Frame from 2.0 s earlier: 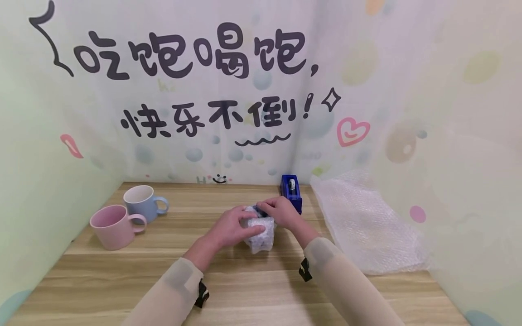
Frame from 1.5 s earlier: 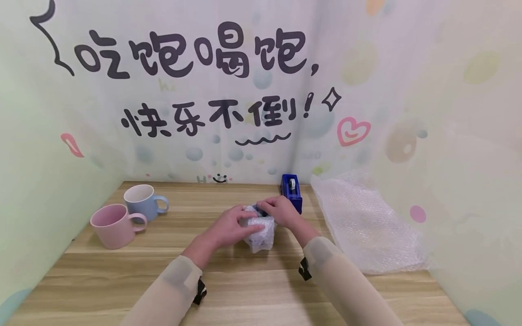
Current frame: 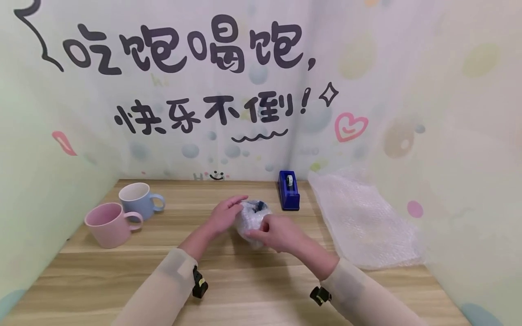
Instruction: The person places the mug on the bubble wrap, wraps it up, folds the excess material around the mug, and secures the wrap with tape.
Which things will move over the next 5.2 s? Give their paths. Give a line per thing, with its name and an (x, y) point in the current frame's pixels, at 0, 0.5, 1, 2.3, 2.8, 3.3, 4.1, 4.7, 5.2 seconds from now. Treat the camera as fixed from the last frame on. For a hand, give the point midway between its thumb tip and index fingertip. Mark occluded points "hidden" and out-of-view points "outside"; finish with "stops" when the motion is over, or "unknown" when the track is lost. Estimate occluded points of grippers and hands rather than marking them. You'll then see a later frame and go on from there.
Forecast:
dark mug wrapped in bubble wrap: (254, 222) (253, 217) (258, 188) (259, 183) stops
bubble wrap sheet: (364, 220) (364, 220) (364, 220) (364, 220) (365, 221) (365, 221) (330, 199) (247, 242) (243, 250)
left hand: (245, 201) (241, 209) (245, 188) (233, 213) (224, 229) (227, 232) (217, 212) (212, 235) (206, 253)
right hand: (254, 236) (269, 222) (270, 194) (312, 209) (347, 245) (349, 240) (330, 225) (292, 261) (282, 246)

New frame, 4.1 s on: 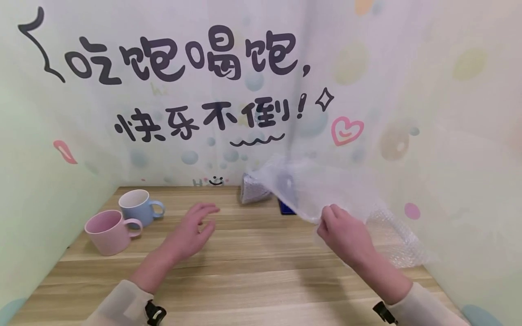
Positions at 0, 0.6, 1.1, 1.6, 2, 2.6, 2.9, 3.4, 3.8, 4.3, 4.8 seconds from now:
bubble wrap sheet: (326, 199) (246, 245) (243, 253) stops
pink mug: (108, 233) (108, 233) (108, 233) (108, 233) (108, 233) (110, 231) (109, 232) (106, 228) (152, 201) (239, 206) (252, 225)
left hand: (217, 215) (212, 239) (206, 256) (205, 252) (165, 208) (99, 218) (104, 224) (105, 221) (152, 197) (238, 203) (252, 220)
right hand: (327, 225) (292, 261) (281, 248) stops

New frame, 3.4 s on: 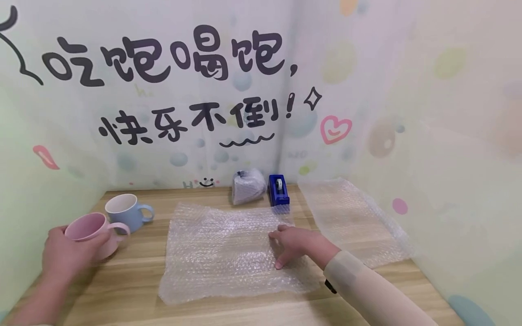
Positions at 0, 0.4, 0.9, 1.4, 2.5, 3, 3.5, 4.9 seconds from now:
pink mug: (91, 235) (138, 206) (229, 207) (243, 226) stops
left hand: (90, 228) (139, 201) (228, 204) (243, 221) (246, 225) stops

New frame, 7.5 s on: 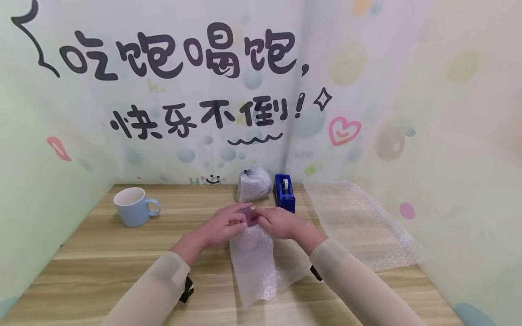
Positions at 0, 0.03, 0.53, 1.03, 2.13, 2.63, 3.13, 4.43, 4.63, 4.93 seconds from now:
bubble wrap sheet: (259, 254) (259, 255) (258, 255) (258, 244) (246, 239) stops
left hand: (243, 228) (243, 228) (246, 230) (244, 232) (246, 229) (240, 227) (241, 213) (244, 224) (243, 228) (244, 230)
right hand: (254, 217) (253, 217) (250, 221) (248, 304) (240, 239) (237, 216) (246, 215) (244, 234) stops

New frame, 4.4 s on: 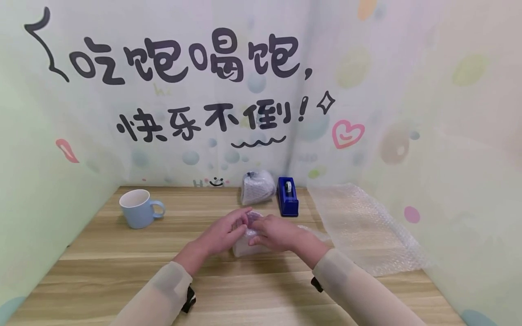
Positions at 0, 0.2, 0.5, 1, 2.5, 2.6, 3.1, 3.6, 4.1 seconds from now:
right hand: (247, 236) (247, 236) (246, 235) (245, 232) (259, 231) (259, 230) (258, 229) (253, 271) (259, 227)

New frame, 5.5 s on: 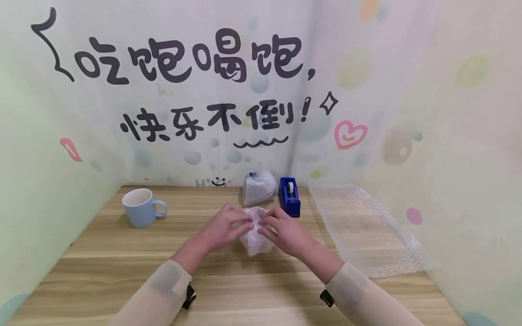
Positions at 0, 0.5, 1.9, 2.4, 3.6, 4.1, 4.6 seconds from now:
right hand: (258, 228) (256, 229) (257, 229) (257, 229) (277, 201) (293, 198) (292, 198)

